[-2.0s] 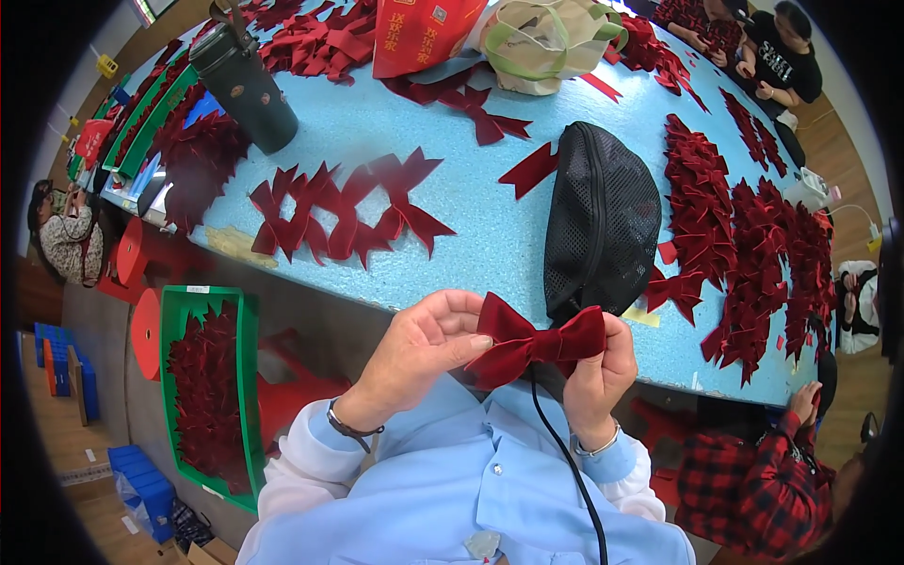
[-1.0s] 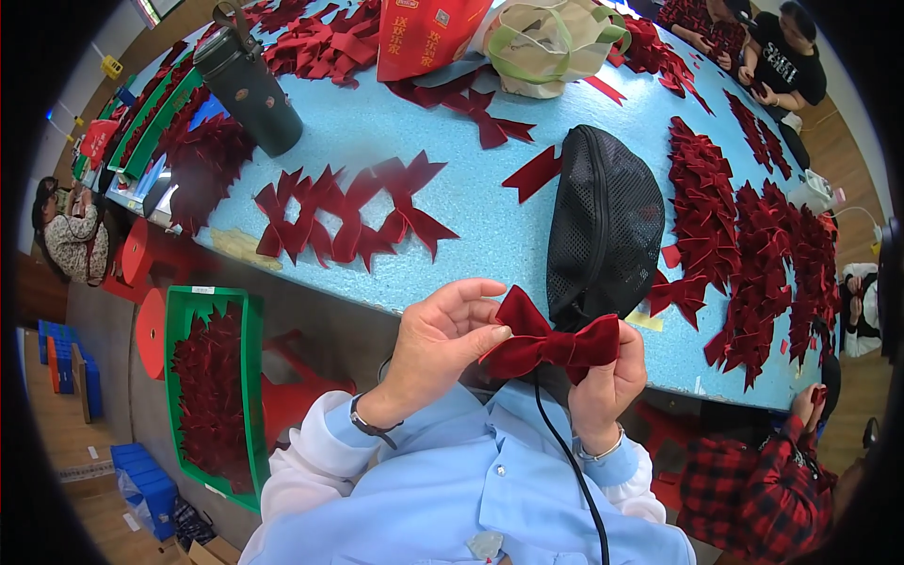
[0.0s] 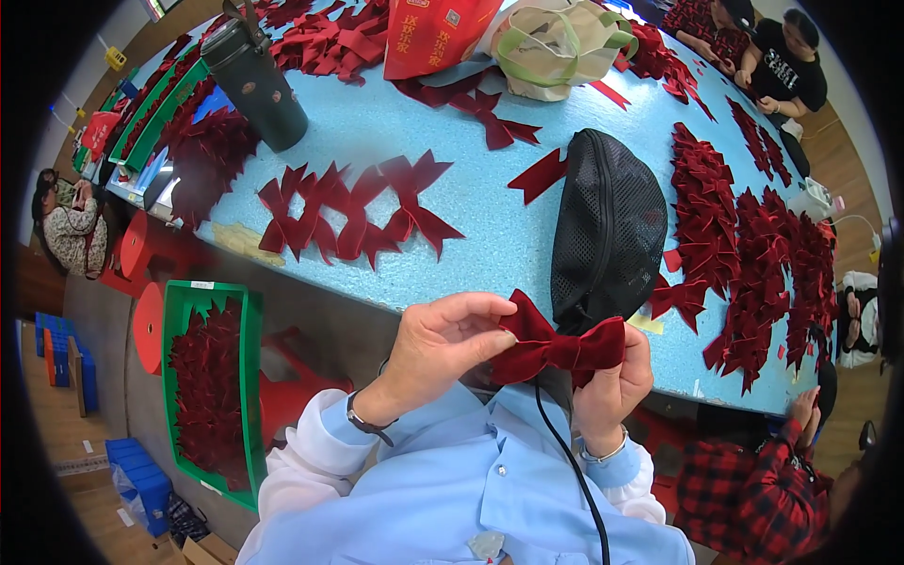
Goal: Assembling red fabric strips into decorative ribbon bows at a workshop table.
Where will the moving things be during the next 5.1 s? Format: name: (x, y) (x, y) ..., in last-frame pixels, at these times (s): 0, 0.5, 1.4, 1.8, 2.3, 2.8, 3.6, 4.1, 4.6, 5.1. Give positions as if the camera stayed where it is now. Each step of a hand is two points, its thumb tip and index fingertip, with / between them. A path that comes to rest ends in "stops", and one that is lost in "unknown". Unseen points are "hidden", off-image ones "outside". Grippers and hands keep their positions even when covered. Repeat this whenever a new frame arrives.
dark red velvet ribbon bow: (562, 350) (557, 352) (546, 358) (546, 358) (540, 359) (544, 359) (527, 362) (516, 360) (515, 361) (502, 375)
left hand: (506, 340)/(514, 305) (505, 338)/(509, 305) (502, 334)/(504, 293) (491, 335)/(504, 295) (484, 334)/(495, 298) (484, 348)/(488, 302) (474, 338)/(479, 306) (467, 347)/(471, 306) (462, 342)/(462, 310) (452, 353)/(462, 319)
right hand: (606, 340)/(599, 330) (602, 342)/(595, 331) (593, 348)/(588, 338) (594, 349)/(588, 337) (588, 346)/(581, 336) (599, 339)/(584, 328) (582, 348)/(575, 333) (572, 342)/(564, 332) (569, 345)/(561, 332) (551, 346)/(544, 330)

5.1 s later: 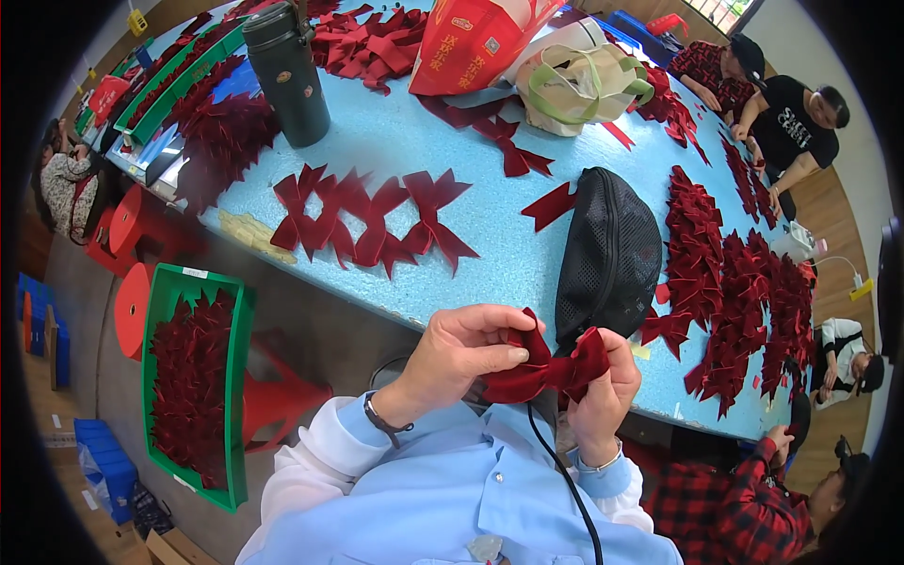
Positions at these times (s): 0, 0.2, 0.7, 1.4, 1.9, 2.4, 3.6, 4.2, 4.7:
dark red velvet ribbon bow: (557, 373) (554, 374) (555, 371) (549, 371) (574, 343) (639, 330) (595, 332) (581, 334) (582, 350)
left hand: (516, 353)/(528, 323) (511, 359)/(528, 326) (505, 362)/(526, 326) (515, 335)/(527, 318) (567, 312)/(567, 322) (630, 292)/(628, 303) (574, 279)/(567, 313) (548, 276)/(551, 311) (546, 293)/(552, 325)
right hand: (597, 349)/(588, 337) (592, 348)/(581, 337) (590, 340)/(577, 332) (593, 355)/(586, 346) (597, 346)/(610, 344) (670, 314)/(651, 311) (624, 319)/(603, 337) (612, 317)/(594, 327) (613, 329)/(594, 340)

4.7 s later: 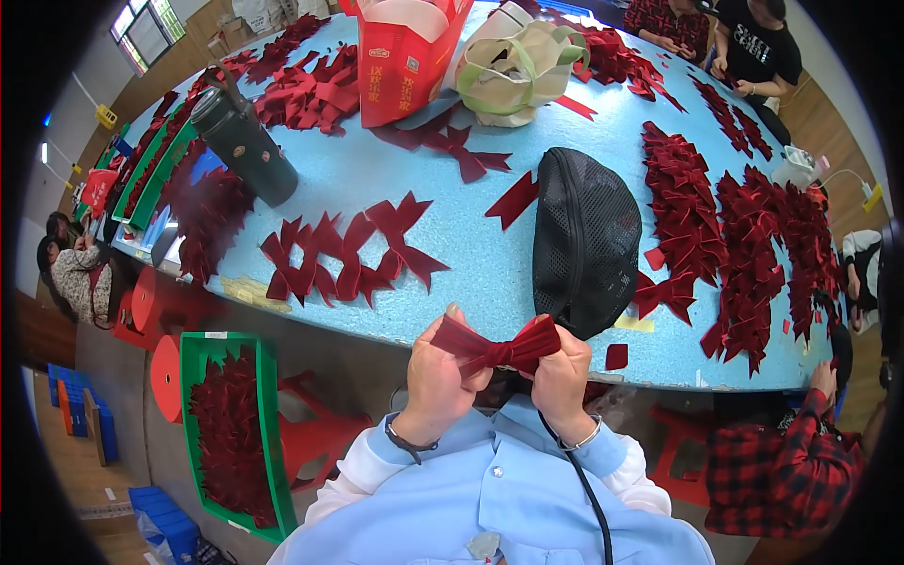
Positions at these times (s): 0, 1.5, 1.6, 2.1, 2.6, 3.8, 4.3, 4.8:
dark red velvet ribbon bow: (500, 353) (399, 374) (396, 376) (372, 373) (379, 374) (408, 377) (414, 370) (406, 363)
left hand: (445, 304)/(459, 335) (393, 387)/(394, 384) (388, 386)/(390, 384) (369, 382)/(379, 378) (374, 373)/(392, 371) (375, 367)/(382, 358) (372, 331)/(378, 357) (359, 324)/(372, 358)
right hand: (537, 324)/(520, 340) (425, 340)/(425, 355) (421, 341)/(424, 353) (416, 354)/(420, 336) (410, 359)/(408, 336) (442, 355)/(450, 357) (439, 344)/(446, 359) (436, 340)/(425, 350)

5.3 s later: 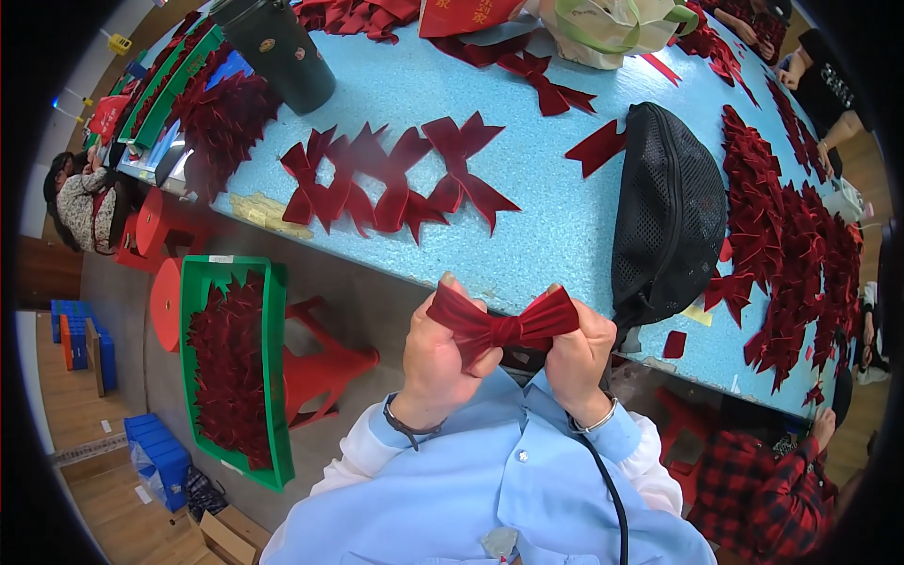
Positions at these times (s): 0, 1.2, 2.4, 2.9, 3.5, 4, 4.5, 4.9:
dark red velvet ribbon bow: (504, 329) (515, 417) (517, 380) (527, 382) (533, 393) (526, 422) (537, 407) (632, 408)
left hand: (442, 277)/(451, 317) (480, 441)/(501, 390) (509, 412)/(517, 401) (517, 404)/(525, 397) (538, 406)/(528, 412) (526, 430)/(528, 429) (547, 411)/(552, 396) (642, 413)/(651, 389)
right hand: (552, 306)/(533, 314) (564, 369)/(537, 385) (543, 338)/(540, 328) (550, 330)/(545, 319) (548, 335)/(546, 322) (584, 348)/(590, 310) (573, 360)/(575, 344) (659, 371)/(658, 344)

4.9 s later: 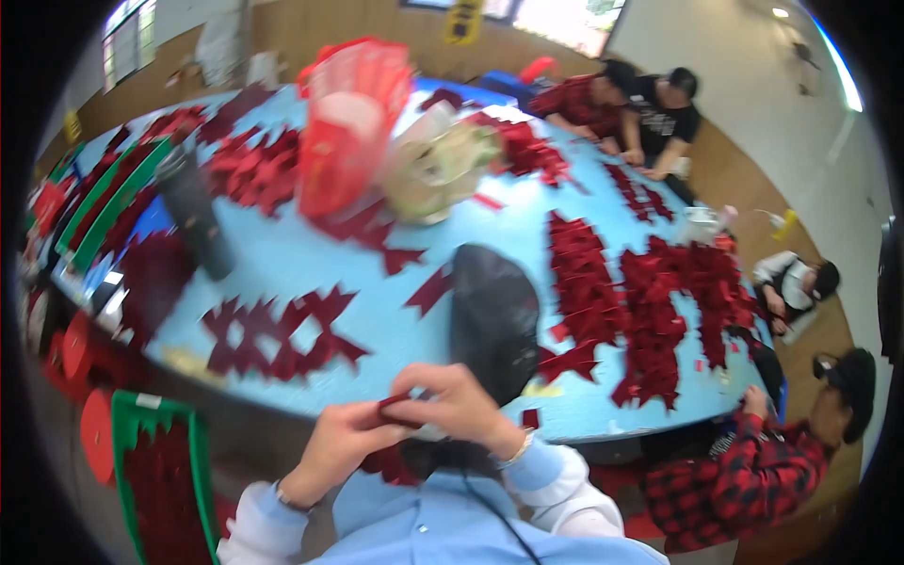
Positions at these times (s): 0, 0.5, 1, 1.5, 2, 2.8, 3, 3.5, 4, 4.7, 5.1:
dark red velvet ribbon bow: (393, 429) (433, 432) (435, 440) (368, 418) (356, 426) (386, 429) (388, 438) (366, 427) (373, 430) (340, 408) (345, 410)
left hand: (399, 431)/(408, 423) (434, 428)/(439, 426) (436, 437)/(440, 432) (369, 414)/(379, 406) (354, 421)/(362, 416) (386, 426)/(389, 413) (391, 433)/(396, 420) (373, 425)/(377, 417) (375, 425)/(380, 415) (338, 396)/(345, 393) (353, 414)/(352, 404)
right hand: (395, 409)/(395, 399) (429, 396)/(433, 400) (427, 408)/(428, 407) (435, 364)/(429, 359) (377, 414)/(376, 396) (400, 416)/(399, 406) (399, 417)/(397, 412) (419, 380)/(418, 372) (386, 406)/(383, 399) (379, 430)/(376, 420) (391, 407)/(386, 398)

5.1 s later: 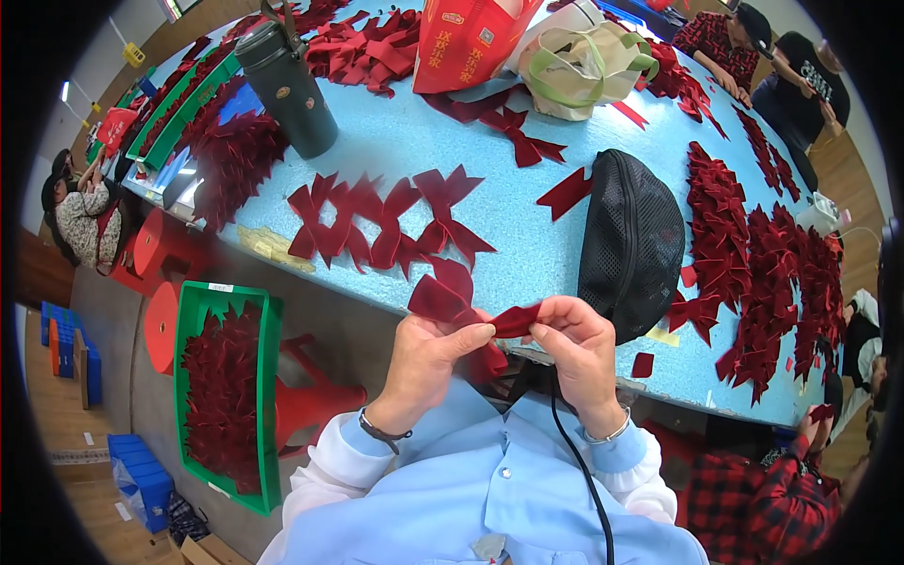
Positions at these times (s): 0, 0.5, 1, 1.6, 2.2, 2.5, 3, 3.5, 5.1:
dark red velvet ribbon bow: (473, 321) (478, 325) (471, 320) (460, 313) (479, 311) (484, 317) (484, 325) (483, 324) (453, 316)
left hand: (487, 328)/(484, 314) (495, 336)/(490, 316) (477, 323)/(477, 307) (456, 312)/(457, 286) (476, 312)/(468, 277) (489, 321)/(476, 281) (494, 333)/(494, 312) (491, 329)/(494, 313) (455, 312)/(456, 299)
right hand: (537, 326)/(532, 312) (521, 326)/(518, 318) (525, 303)/(518, 298) (517, 346)/(511, 341) (536, 355)/(534, 343) (510, 382)/(509, 358) (500, 385)/(484, 368) (500, 376)/(482, 320) (494, 342)/(488, 344)

